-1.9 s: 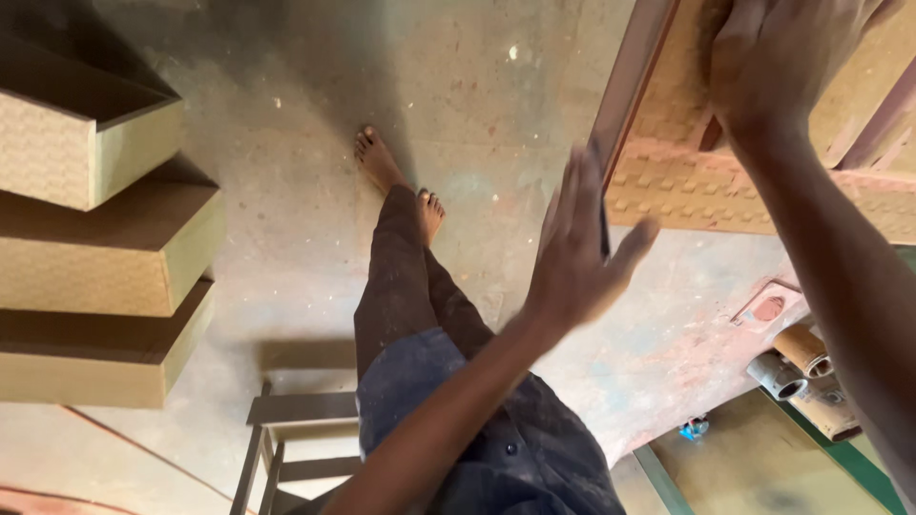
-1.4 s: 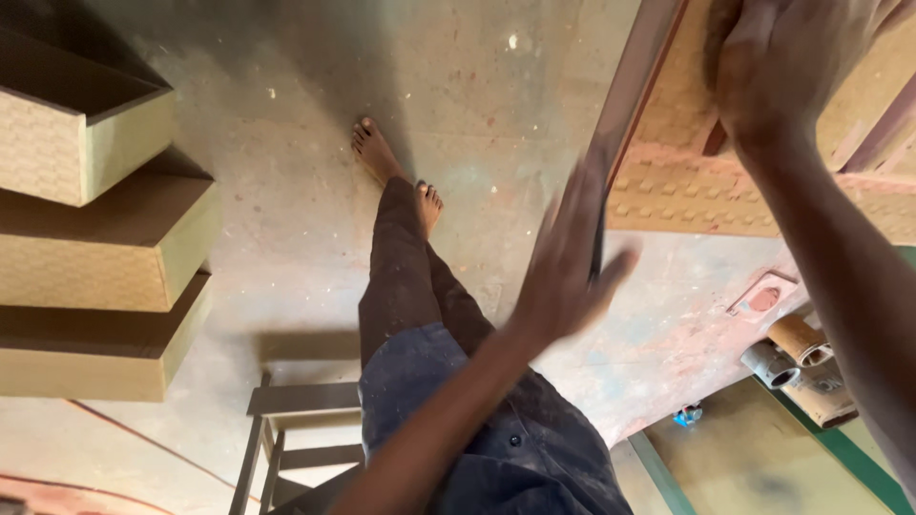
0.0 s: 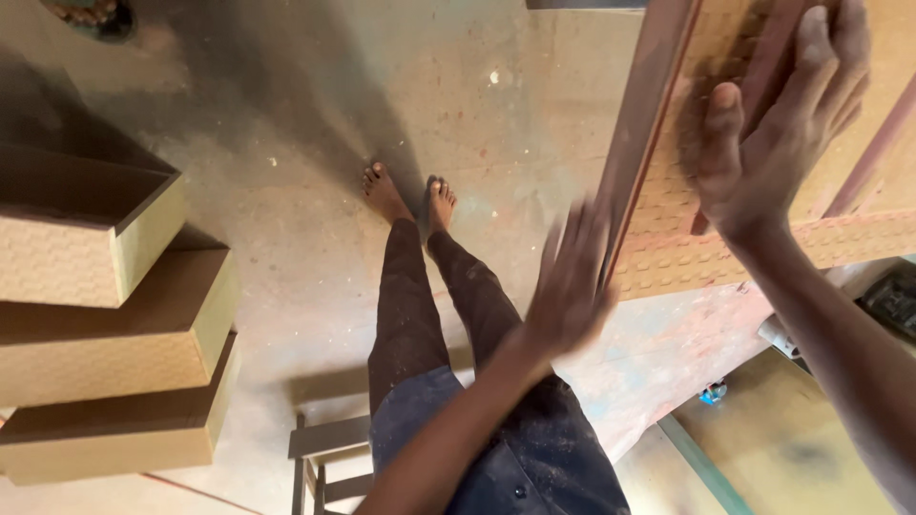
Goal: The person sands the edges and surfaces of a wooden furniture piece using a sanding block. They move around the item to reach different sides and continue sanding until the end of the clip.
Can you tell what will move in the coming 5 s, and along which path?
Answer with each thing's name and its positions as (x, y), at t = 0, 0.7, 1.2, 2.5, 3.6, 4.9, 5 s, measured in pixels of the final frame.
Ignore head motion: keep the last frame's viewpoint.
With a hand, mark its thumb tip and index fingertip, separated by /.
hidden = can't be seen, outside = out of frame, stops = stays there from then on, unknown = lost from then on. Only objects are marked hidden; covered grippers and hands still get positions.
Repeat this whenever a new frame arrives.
dark folded sandpaper strip: (603, 257) (610, 207) (616, 169) hidden hidden hidden hidden
left hand: (620, 257)/(605, 190) (632, 266)/(597, 186) (638, 241)/(598, 167) (674, 233)/(625, 153) (677, 270)/(617, 190) outside (747, 50)/outside
right hand: (731, 81)/outside (721, 99)/(813, 18) (720, 109)/(805, 33) (745, 78)/outside (738, 85)/outside (726, 83)/outside (721, 84)/outside

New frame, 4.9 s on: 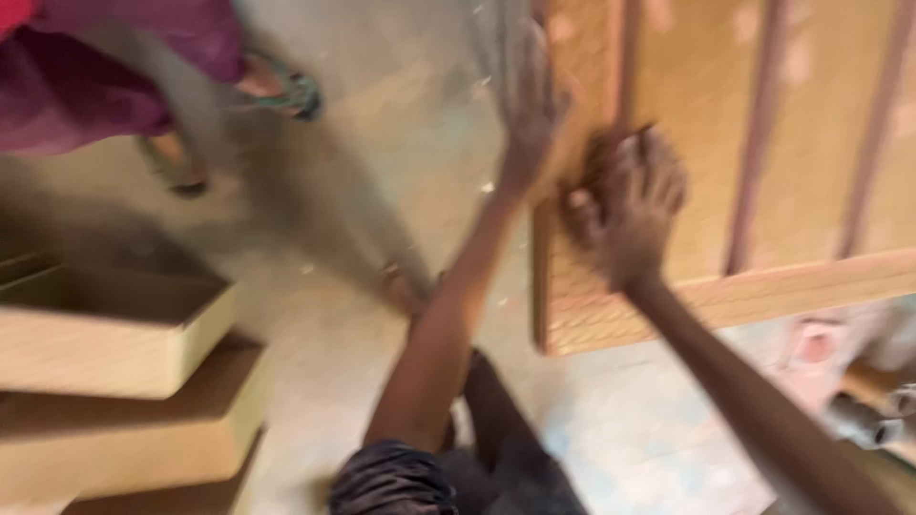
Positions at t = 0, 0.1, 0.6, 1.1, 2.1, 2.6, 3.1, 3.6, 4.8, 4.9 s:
dark folded sandpaper strip: hidden hidden (545, 147) (545, 105) (547, 144) (549, 142) (545, 140) (550, 68) hidden hidden
left hand: (582, 90)/(534, 29) (580, 172)/(529, 109) (573, 142)/(525, 85) (569, 111)/(522, 57) (583, 139)/(521, 91) (584, 136)/(523, 89) (579, 146)/(522, 102) (590, 72)/(517, 18) (568, 83)/(523, 42) outside
right hand: (578, 191)/(635, 134) (575, 192)/(632, 133) (575, 190)/(625, 135) (594, 185)/(623, 141) (587, 186)/(622, 140) (585, 183)/(624, 137) (573, 189)/(621, 138) (586, 190)/(623, 143) (595, 183)/(622, 139) (595, 183)/(622, 140)

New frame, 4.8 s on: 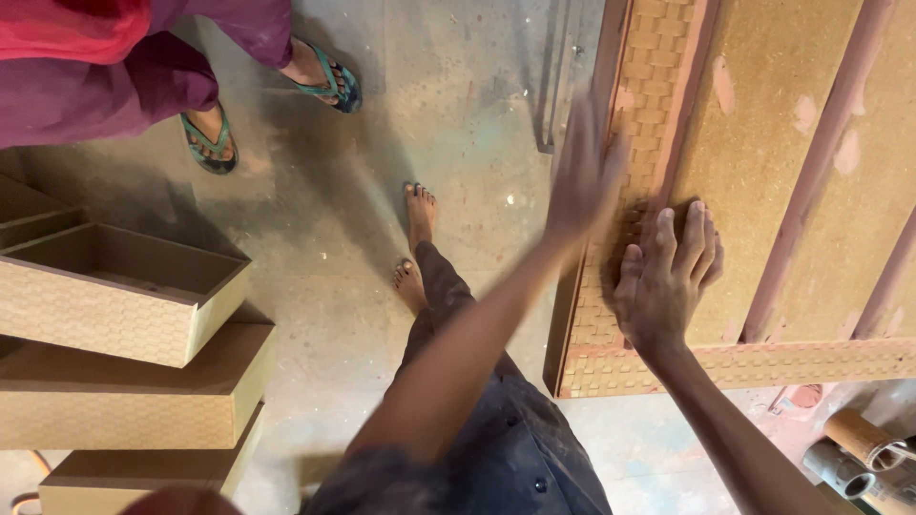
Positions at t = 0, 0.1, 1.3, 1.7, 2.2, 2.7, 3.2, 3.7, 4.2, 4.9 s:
dark folded sandpaper strip: hidden hidden (580, 260) (581, 259) (582, 261) (583, 263) (580, 260) (582, 261) (589, 245) (604, 211)
left hand: (623, 153)/(583, 103) (640, 46)/(601, 8) (612, 253)/(558, 219) (610, 256)/(558, 222) unknown

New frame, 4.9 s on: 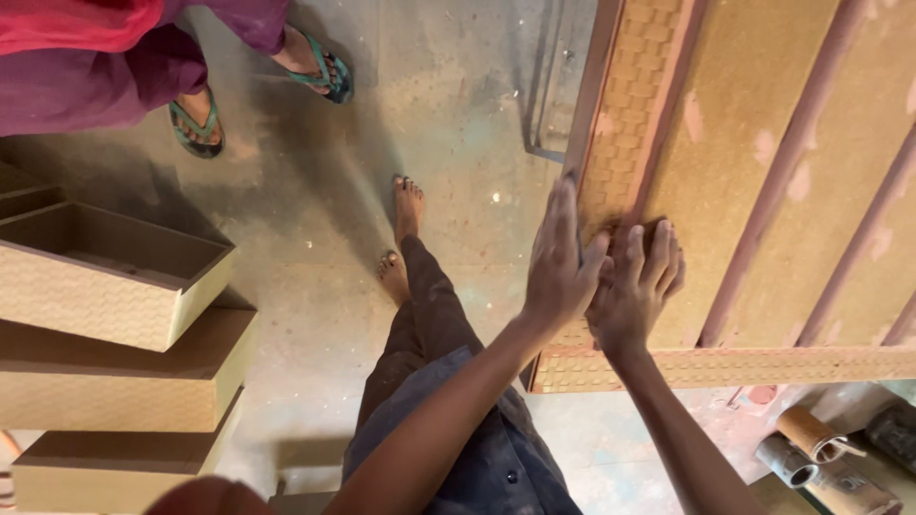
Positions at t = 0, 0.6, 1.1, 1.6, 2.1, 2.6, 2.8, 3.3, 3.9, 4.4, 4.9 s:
dark folded sandpaper strip: (578, 226) (584, 192) (593, 157) (570, 241) (549, 318) (554, 300) (552, 306) (549, 321) (559, 307) (570, 236) (582, 161)
left hand: (602, 237)/(563, 180) (599, 214)/(560, 164) (608, 181)/(573, 126) (597, 215)/(565, 158) (577, 302)/(544, 249) (576, 295)/(545, 240) (591, 219)/(560, 162) (576, 312)/(543, 257) (583, 307)/(548, 250) (594, 251)/(557, 193) (606, 181)/(566, 131)

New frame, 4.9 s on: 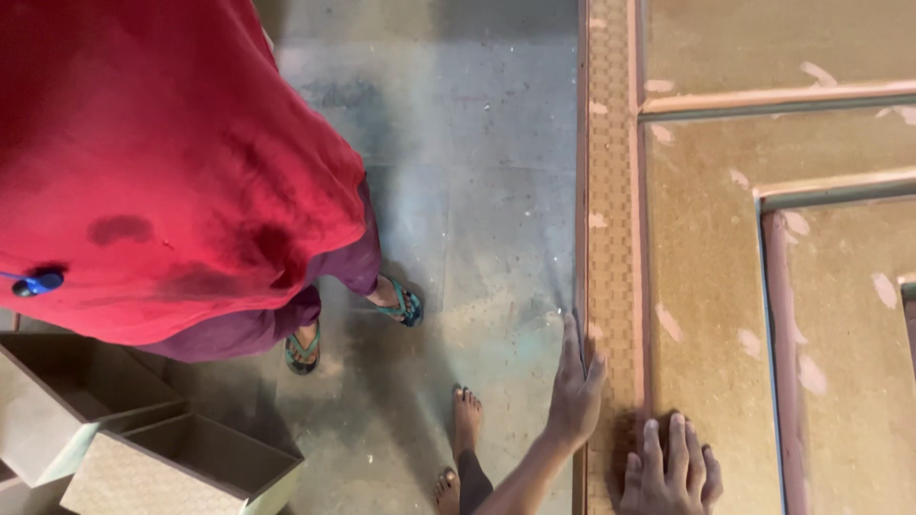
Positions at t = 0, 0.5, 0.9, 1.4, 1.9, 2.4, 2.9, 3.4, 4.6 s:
dark folded sandpaper strip: (582, 351) (586, 372) (589, 478) (588, 441) (583, 358) (580, 404) (577, 453) (579, 373) hidden
left hand: (604, 366)/(568, 328) (606, 384)/(571, 336) (617, 474)/(573, 408) (628, 457)/(577, 378) (606, 368)/(573, 322) (593, 397)/(571, 344) (587, 444)/(573, 392) (583, 356)/(576, 316) (597, 352)/(577, 321)

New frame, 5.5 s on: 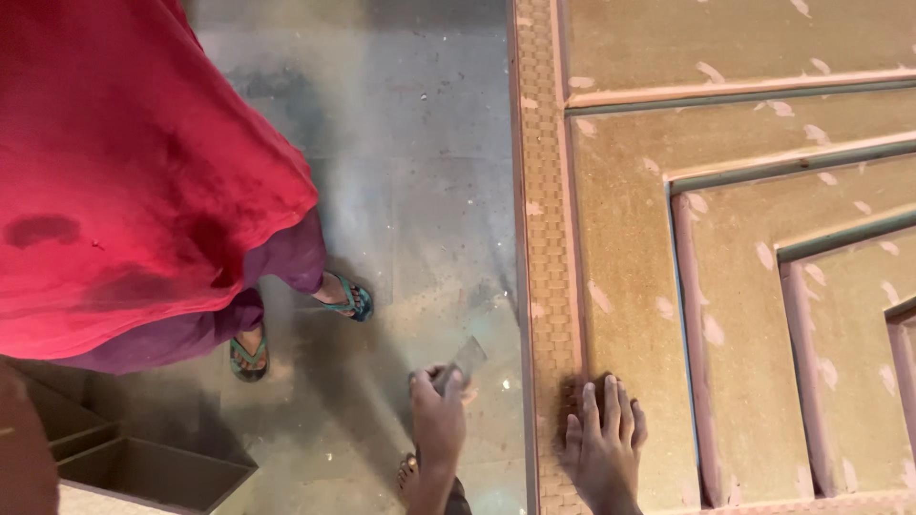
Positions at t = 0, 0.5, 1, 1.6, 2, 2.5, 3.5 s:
dark folded sandpaper strip: (462, 363) (490, 372) (468, 332) (497, 358) (487, 393) (499, 401) (513, 408)
left hand: (452, 364)/(441, 362) (483, 357)/(470, 362) (478, 340)/(466, 343) (482, 358)/(469, 362) (482, 408)/(471, 410) (487, 412)/(485, 399) (522, 417)/(512, 396)

